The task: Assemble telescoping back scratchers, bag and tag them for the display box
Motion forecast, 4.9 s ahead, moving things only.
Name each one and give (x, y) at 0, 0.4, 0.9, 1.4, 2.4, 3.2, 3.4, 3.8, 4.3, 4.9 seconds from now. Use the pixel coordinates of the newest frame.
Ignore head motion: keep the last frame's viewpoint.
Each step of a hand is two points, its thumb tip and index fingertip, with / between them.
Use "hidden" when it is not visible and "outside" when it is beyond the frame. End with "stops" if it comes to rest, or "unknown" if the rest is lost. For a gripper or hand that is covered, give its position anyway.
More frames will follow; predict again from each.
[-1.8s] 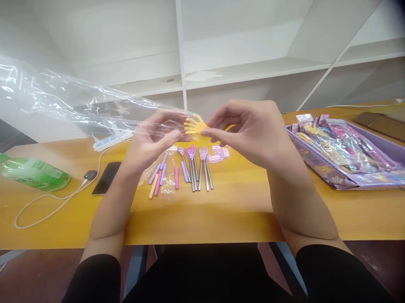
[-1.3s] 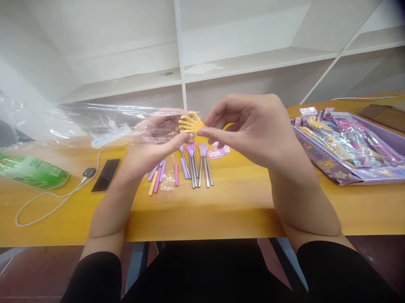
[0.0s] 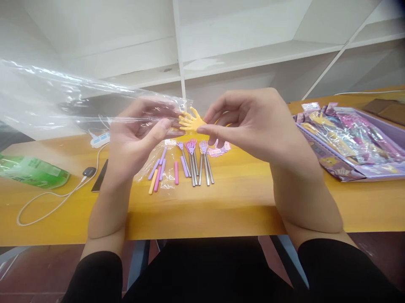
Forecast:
yellow back scratcher: (196, 124) (197, 121) (198, 120) (195, 125) (173, 105) (144, 105) (138, 106) (136, 102) (152, 102) (142, 115)
clear plastic bag: (85, 99) (86, 105) (85, 118) (87, 101) (105, 95) (125, 99) (121, 97) (120, 91) (115, 67) (92, 89)
left hand: (177, 122)/(176, 109) (177, 124)/(176, 106) (178, 126)/(175, 106) (186, 127)/(181, 116) (171, 109)/(167, 106) (176, 110)/(178, 116) (189, 120)/(188, 124) (183, 123)/(186, 123) (195, 144)/(191, 138) (193, 145)/(188, 130)
right hand: (191, 135)/(206, 128) (191, 133)/(206, 127) (191, 130)/(205, 125) (192, 137)/(204, 129) (195, 114)/(203, 111) (202, 116)/(202, 127) (195, 125)/(197, 135) (196, 135)/(195, 140) (189, 137)/(189, 133) (181, 141)/(200, 141)

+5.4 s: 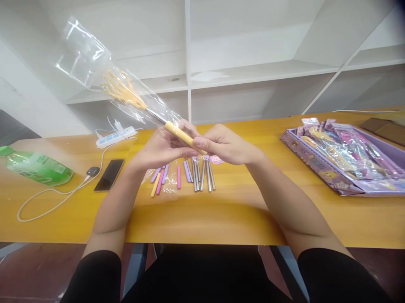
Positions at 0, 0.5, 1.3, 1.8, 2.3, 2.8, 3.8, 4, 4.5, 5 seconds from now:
yellow back scratcher: (161, 120) (158, 118) (182, 153) (185, 175) (176, 182) (178, 181) (182, 180) (182, 183) (185, 183) (187, 179)
clear plastic bag: (125, 89) (124, 89) (178, 146) (183, 167) (177, 174) (180, 175) (180, 169) (181, 169) (183, 170) (185, 170)
pink label card: (229, 154) (229, 154) (229, 154) (229, 154) (229, 154) (231, 154) hidden hidden hidden (204, 150)
left hand: (201, 158)/(194, 142) (198, 155)/(193, 143) (174, 119)/(164, 107) (181, 130)/(181, 128) (182, 133)/(186, 136) (189, 147)/(183, 141) (181, 134)/(182, 137) (176, 130)/(185, 132) (177, 140)/(184, 130) (181, 129)/(181, 125)
right hand: (192, 143)/(211, 159) (197, 138)/(205, 156) (198, 178)/(204, 182) (194, 212)/(202, 203) (224, 153)/(226, 149) (226, 159)/(230, 155) (180, 173)/(187, 179) (181, 174)/(188, 180) (182, 174)/(191, 180) (194, 150)/(204, 152)

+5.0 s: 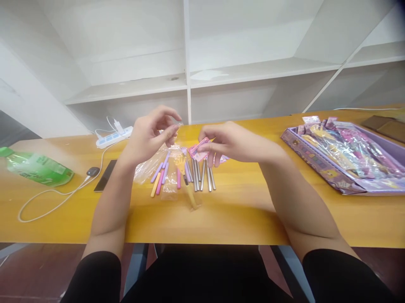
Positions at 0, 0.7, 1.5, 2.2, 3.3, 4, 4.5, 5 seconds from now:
yellow back scratcher: (186, 179) (187, 180) (187, 181) (188, 182) (188, 183) (184, 179) (189, 179) (191, 170)
clear plastic bag: (184, 170) (186, 170) (186, 171) (188, 172) (186, 170) (184, 169) (189, 167) (191, 163)
pink label card: (200, 151) (194, 125) (194, 120) (192, 126) (181, 143) (177, 145) (189, 141) (190, 138)
left hand: (180, 129)/(180, 124) (183, 129)/(185, 132) (186, 137)/(186, 135) (186, 135)/(185, 135) (185, 132)/(184, 128) (184, 134)/(183, 129) (186, 134)/(186, 124) (195, 153)/(193, 139)
right hand: (193, 150)/(204, 152) (197, 130)/(191, 120) (200, 126)/(197, 119) (200, 128)/(207, 123) (192, 149)/(181, 149) (191, 149)/(180, 151) (186, 151)/(187, 134) (200, 131)/(187, 134)

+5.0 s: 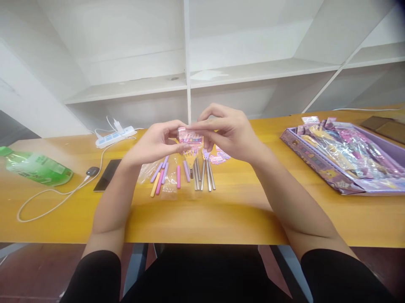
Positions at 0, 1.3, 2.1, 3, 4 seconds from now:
left hand: (194, 153)/(193, 139) (198, 151)/(197, 138) (193, 144)/(190, 140) (189, 146)/(191, 143) (186, 140)/(184, 139)
right hand: (200, 131)/(187, 134) (192, 142)/(195, 133) (194, 144)/(189, 136) (193, 146)/(191, 143) (191, 179)/(195, 174)

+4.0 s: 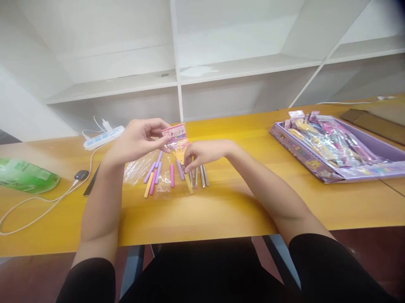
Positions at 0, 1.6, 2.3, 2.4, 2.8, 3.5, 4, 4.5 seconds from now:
yellow back scratcher: (184, 167) hidden (324, 146) stops
clear plastic bag: (182, 158) (303, 139) (316, 140) stops
pink label card: (175, 133) (291, 122) (296, 122) stops
purple claw on metal rod: (205, 173) (205, 173) (205, 173) (205, 173) (205, 173) (204, 163) (202, 156) (207, 97)
purple handle sleeve: (159, 159) (159, 159) (159, 159) (159, 159) (159, 159) (159, 158) (155, 145) (163, 135)
left hand: (176, 139)/(175, 138) (167, 138)/(171, 131) (168, 137)/(164, 147) (167, 136)/(163, 145) (158, 162)/(151, 162) (161, 160)/(157, 159) (159, 154)/(153, 156) (161, 141)/(158, 145)
right hand: (184, 178)/(188, 172) (284, 131)/(284, 135) (185, 145)/(194, 151) (193, 144)/(198, 149) (198, 152)/(206, 154) (195, 153)/(197, 148) (199, 137)/(203, 139) (228, 82)/(231, 92)

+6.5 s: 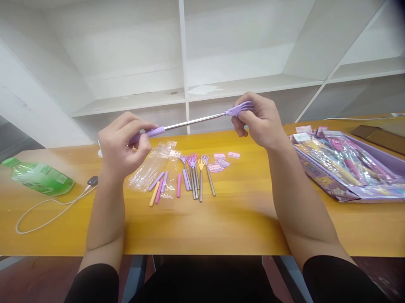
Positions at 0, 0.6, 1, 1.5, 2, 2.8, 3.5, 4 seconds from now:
purple claw on metal rod: (209, 117) (208, 120) (206, 119) (208, 119) (205, 123) (199, 129) (197, 131) (197, 132)
purple handle sleeve: (149, 135) (148, 138) (147, 137) (150, 138) (149, 138) (162, 140) stops
left hand: (143, 133)/(159, 133) (134, 129)/(149, 131) (132, 126)/(143, 127) (136, 130)/(151, 134) (135, 131)/(150, 134) (153, 135)/(164, 139) stops
right hand: (233, 113)/(237, 115) (223, 114)/(236, 115) stops

